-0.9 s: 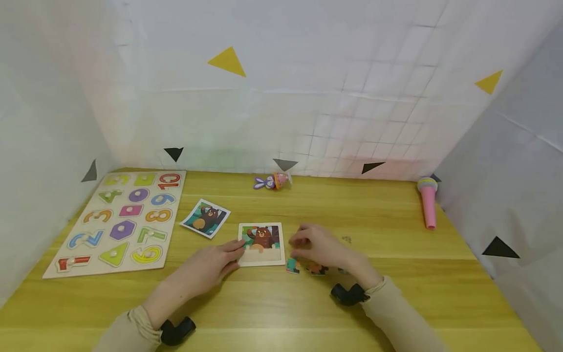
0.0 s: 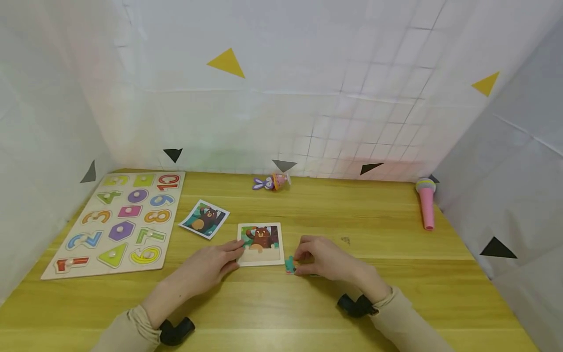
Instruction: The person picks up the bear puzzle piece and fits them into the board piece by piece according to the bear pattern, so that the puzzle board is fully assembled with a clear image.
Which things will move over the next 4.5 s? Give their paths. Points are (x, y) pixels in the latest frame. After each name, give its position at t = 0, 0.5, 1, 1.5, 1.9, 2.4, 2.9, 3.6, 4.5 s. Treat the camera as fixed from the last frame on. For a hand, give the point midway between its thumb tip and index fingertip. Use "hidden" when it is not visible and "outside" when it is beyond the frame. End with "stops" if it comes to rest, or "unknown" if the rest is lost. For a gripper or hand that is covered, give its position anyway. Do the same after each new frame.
teal puzzle piece with orange edge: (292, 264) (266, 258) (251, 252) stops
right hand: (300, 269) (276, 262) (260, 257) (258, 257) (258, 255) (261, 254) (270, 251) (306, 248) (322, 269)

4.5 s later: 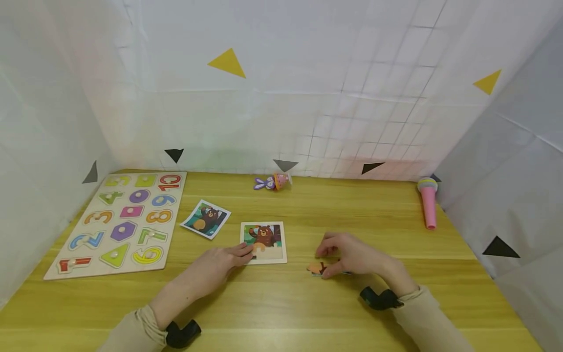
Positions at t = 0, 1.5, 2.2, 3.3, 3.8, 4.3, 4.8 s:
orange and brown puzzle piece: (317, 268) (308, 261) (281, 253) (260, 251) stops
right hand: (324, 268) (316, 263) (287, 256) (268, 258) stops

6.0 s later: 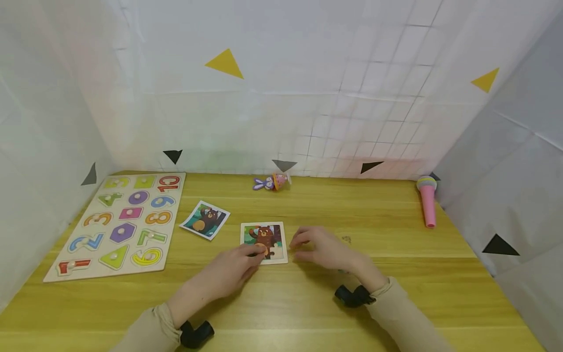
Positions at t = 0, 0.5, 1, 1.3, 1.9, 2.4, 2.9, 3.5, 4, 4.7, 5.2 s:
teal and brown puzzle piece: (345, 263) (345, 263) (344, 264) (345, 264) (338, 258) (337, 257) (331, 253) (319, 249) (292, 253) (277, 251) (277, 251)
right hand: (296, 254) (327, 251) (346, 261) (351, 266) (346, 261) (344, 261) (337, 258) (327, 254) (300, 256) (285, 254) (284, 255)

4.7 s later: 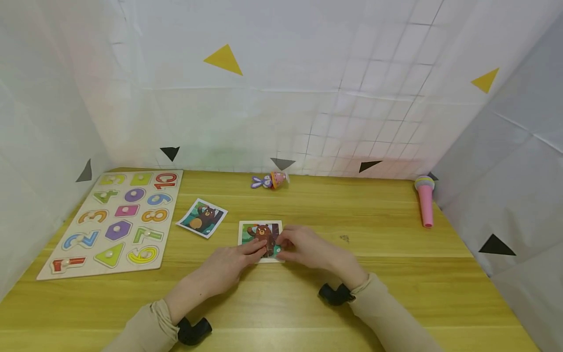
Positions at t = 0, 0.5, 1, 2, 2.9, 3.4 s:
left hand: (263, 257) (261, 258) (267, 259) (273, 263) stops

